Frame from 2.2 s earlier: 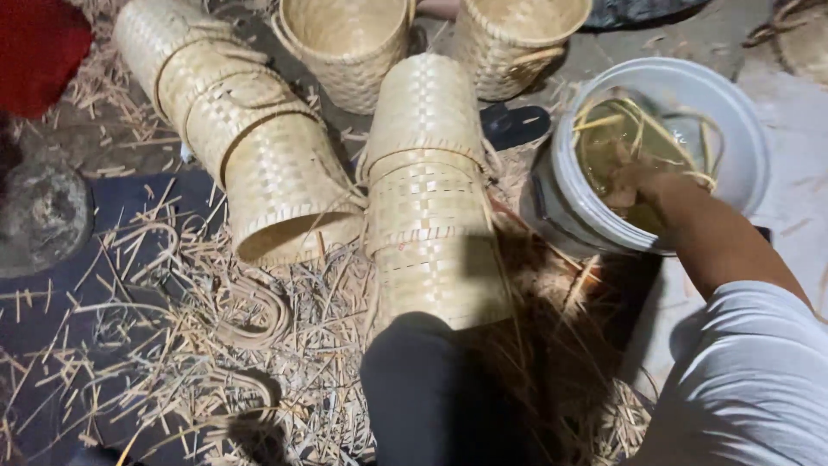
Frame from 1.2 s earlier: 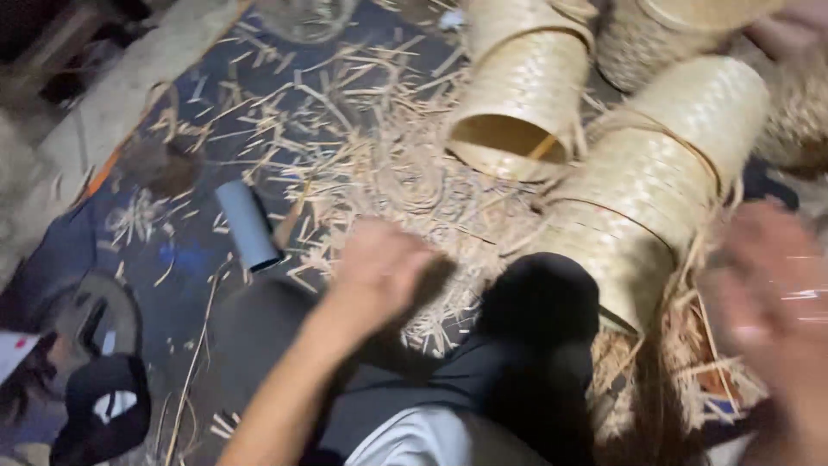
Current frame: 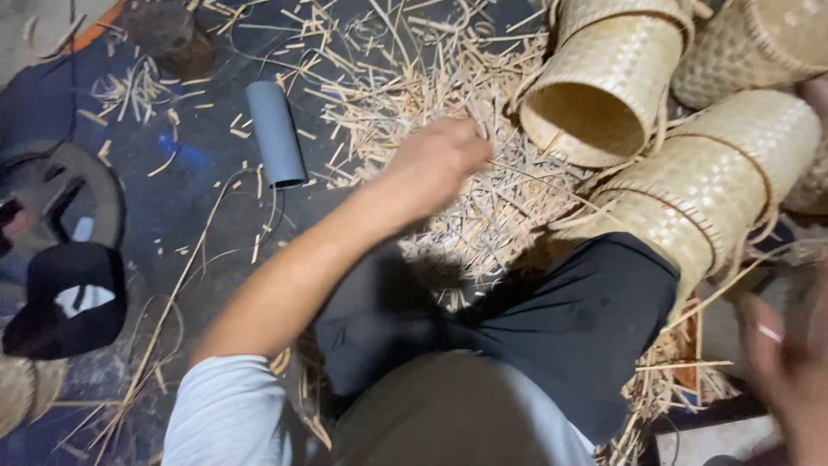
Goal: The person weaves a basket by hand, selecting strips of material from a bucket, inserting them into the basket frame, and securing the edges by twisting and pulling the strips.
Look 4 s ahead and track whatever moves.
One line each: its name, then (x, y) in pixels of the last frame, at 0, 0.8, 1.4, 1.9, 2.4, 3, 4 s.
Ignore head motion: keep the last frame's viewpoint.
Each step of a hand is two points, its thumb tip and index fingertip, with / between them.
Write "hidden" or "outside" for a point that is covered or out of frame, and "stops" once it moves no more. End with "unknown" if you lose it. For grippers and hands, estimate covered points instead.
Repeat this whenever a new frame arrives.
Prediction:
long thin yellow binding strip: (718, 293) (547, 226) outside hidden hidden outside (643, 298)
left hand: (473, 159)/(485, 159) (500, 207)/(497, 207) (605, 274)/(606, 262) (482, 240)/(479, 233) (494, 252)/(492, 240) (593, 311)/(599, 302) (588, 246)/(594, 239)
right hand: (718, 309)/(772, 265) (603, 258)/(602, 258) outside (681, 398)/(683, 393) (638, 368)/(639, 375) outside (710, 355)/(699, 344)

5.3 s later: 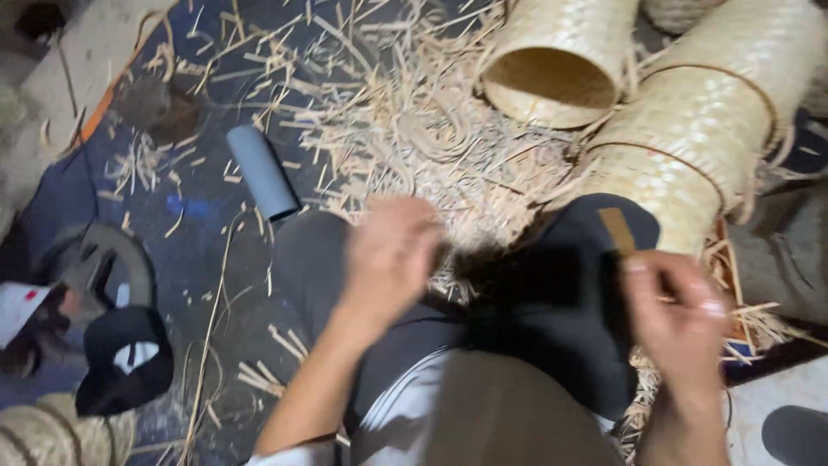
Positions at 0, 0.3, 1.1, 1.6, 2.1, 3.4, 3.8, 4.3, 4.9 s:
long thin yellow binding strip: (624, 241) (642, 187) (678, 178) (595, 159) (619, 332) hidden hidden (494, 244) (667, 229)
bundle of U-shaped rattan pieces: (375, 171) (375, 171) (387, 165) (325, 131) (398, 148) (460, 192) (403, 175) (391, 193) (391, 193)
single U-shaped rattan handle: hidden hidden hidden hidden (438, 162) (477, 208) (495, 216) (499, 198) (540, 221)
left hand: (434, 232)/(428, 221) (316, 257)/(269, 229) (407, 200)/(401, 192) (329, 147)/(325, 122) (442, 213)/(433, 172) (480, 253)/(477, 219) (434, 212)/(415, 200) (489, 204)/(494, 179) (530, 222)/(526, 211)
right hand: (637, 263)/(637, 259) (656, 215)/(658, 214) (683, 214)/(685, 218) (610, 186)/(616, 188) (469, 212)/(468, 193) (491, 237)/(490, 239) (529, 247)/(529, 247) (494, 259)/(505, 252) (700, 250)/(691, 238)

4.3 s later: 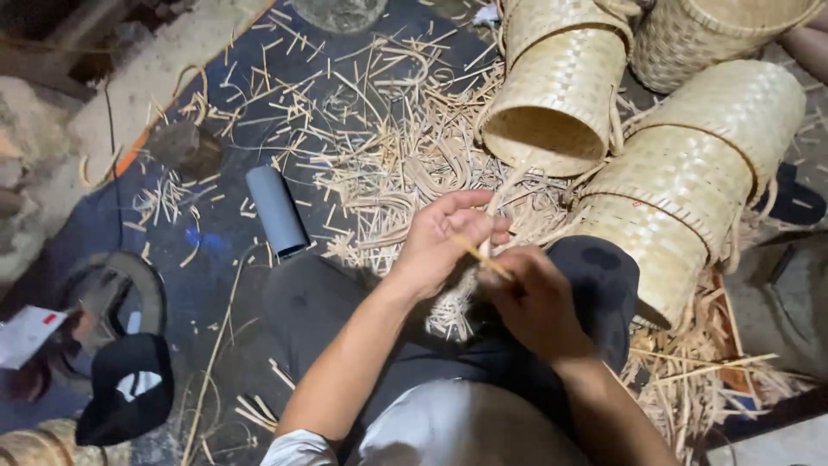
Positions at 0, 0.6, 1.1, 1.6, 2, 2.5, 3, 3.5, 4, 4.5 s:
long thin yellow binding strip: (485, 259) (643, 247) hidden hidden hidden (544, 280) (527, 278) (575, 367) (674, 354) (708, 339)
single U-shaped rattan handle: (492, 217) (530, 239) (564, 253) (554, 261) (544, 263) (532, 250) (542, 260) (533, 258) (560, 289) (574, 300)
left hand: (484, 223)/(490, 201) (520, 240)/(517, 229) (546, 256)/(545, 225) (539, 264)/(543, 247) (531, 265)/(534, 250) (512, 249)/(512, 238) (519, 262)/(523, 252) (511, 261)/(512, 253) (546, 290)/(542, 287) (562, 299)/(571, 291)
right hand: (485, 273)/(496, 267) (674, 268)/(666, 256) (618, 267)/(609, 257) (593, 269)/(571, 252) (576, 273)/(559, 255) (567, 314)/(559, 300) (533, 297)/(522, 299) (569, 317)/(571, 297) (558, 261)/(552, 261) (544, 289)/(559, 309)

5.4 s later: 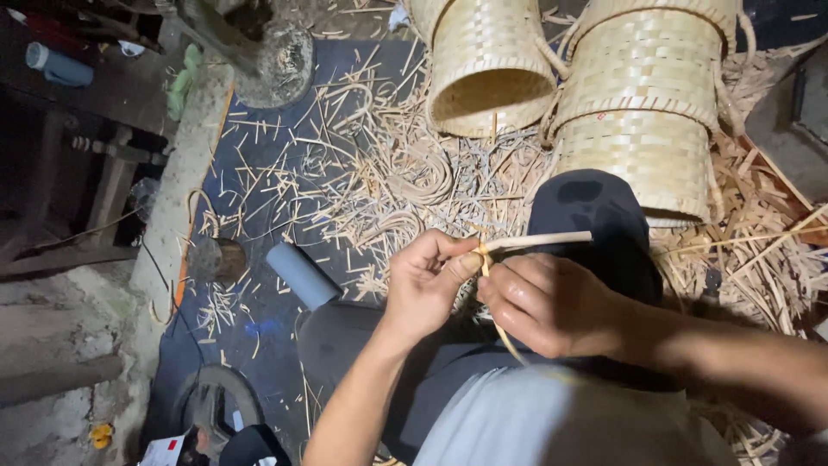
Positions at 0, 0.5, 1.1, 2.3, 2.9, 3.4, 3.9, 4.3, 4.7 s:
long thin yellow binding strip: (510, 343) (609, 310) (668, 223) (607, 317) (660, 246) (542, 337) (616, 303) (640, 245) (575, 306)
single U-shaped rattan handle: (498, 245) (501, 270) (514, 275) (505, 281) (518, 281) (491, 244) (510, 278) (519, 277) (493, 242)
left hand: (474, 257)/(475, 250) (490, 280)/(476, 276) (492, 278)/(497, 262) (494, 287)/(488, 280) (505, 288)/(506, 271) (471, 257)/(482, 242) (499, 291)/(492, 274) (504, 285)/(501, 269) (471, 257)/(479, 241)
right hand: (492, 301)/(485, 285) (496, 255)/(493, 250) (491, 260)/(515, 286) (500, 273)/(496, 265) (496, 259)/(519, 282) (565, 256)/(559, 234) (514, 270)/(498, 263) (497, 258)/(518, 279) (577, 202)/(582, 183)

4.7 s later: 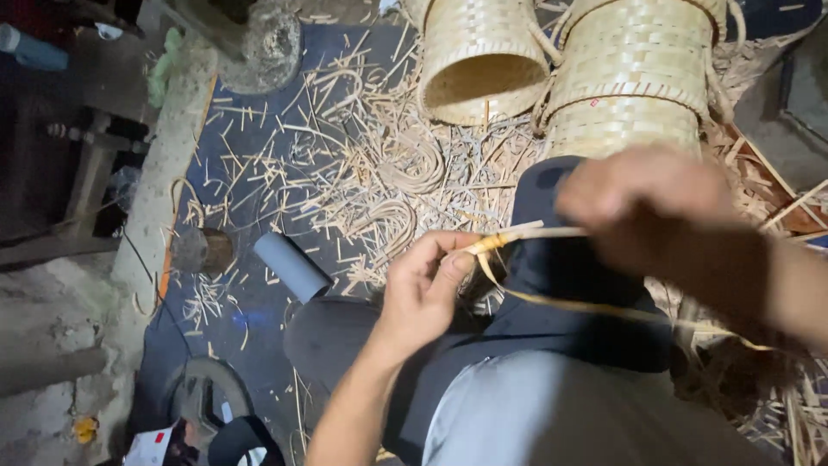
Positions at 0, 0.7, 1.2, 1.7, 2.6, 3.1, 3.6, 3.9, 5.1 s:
long thin yellow binding strip: (569, 306) (625, 258) (663, 224) (523, 341) (664, 213) (580, 337) (619, 322) (640, 234) (602, 283)
single U-shaped rattan handle: (489, 243) (504, 274) (503, 260) (478, 246) (519, 266) (491, 232) (501, 273) (514, 273) (511, 266)
left hand: (467, 258)/(475, 242) (492, 281)/(484, 267) (479, 268)/(480, 253) (470, 254)/(478, 238) (502, 273)/(498, 257) (466, 249)/(472, 234) (498, 281)/(495, 266) (493, 280)/(488, 264) (508, 264)/(512, 262)
right hand: (571, 203)/(576, 185) (491, 253)/(491, 250) (523, 232)/(537, 241) (494, 296)/(486, 286) (490, 246)/(507, 265) (596, 204)/(594, 188) (500, 268)/(487, 268) (487, 248)/(501, 265) (507, 258)/(505, 245)

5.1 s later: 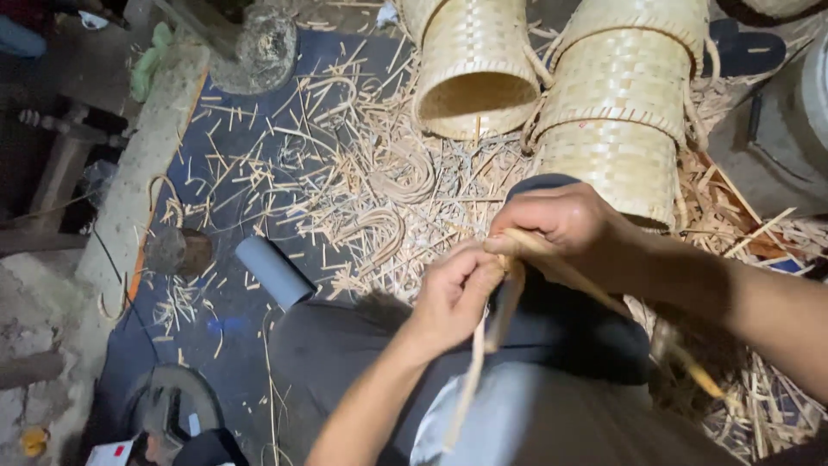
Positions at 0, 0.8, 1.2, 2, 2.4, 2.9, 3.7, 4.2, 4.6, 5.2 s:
long thin yellow binding strip: (589, 287) (506, 345) (511, 338) (520, 334) (524, 335) (514, 353) (567, 240) (564, 214) (498, 240) (571, 352)
single U-shaped rattan handle: (502, 269) (447, 252) (473, 250) (488, 252) (471, 246) (478, 246) (499, 261) (477, 240) (468, 233) (483, 233)
left hand: (499, 267)/(503, 266) (443, 269)/(432, 265) (453, 265)/(458, 245) (460, 266)/(464, 251) (450, 265)/(452, 251) (460, 267)/(461, 252) (478, 274)/(478, 260) (453, 254)/(454, 245) (445, 254)/(445, 241) (459, 257)/(462, 243)
right hand: (499, 261)/(497, 248) (467, 297)/(462, 273) (473, 297)/(475, 286) (478, 299)/(479, 282) (472, 294)/(473, 275) (480, 296)/(473, 280) (473, 248)/(475, 249) (517, 179)/(519, 172) (513, 217)/(521, 208) (493, 287)/(489, 279)

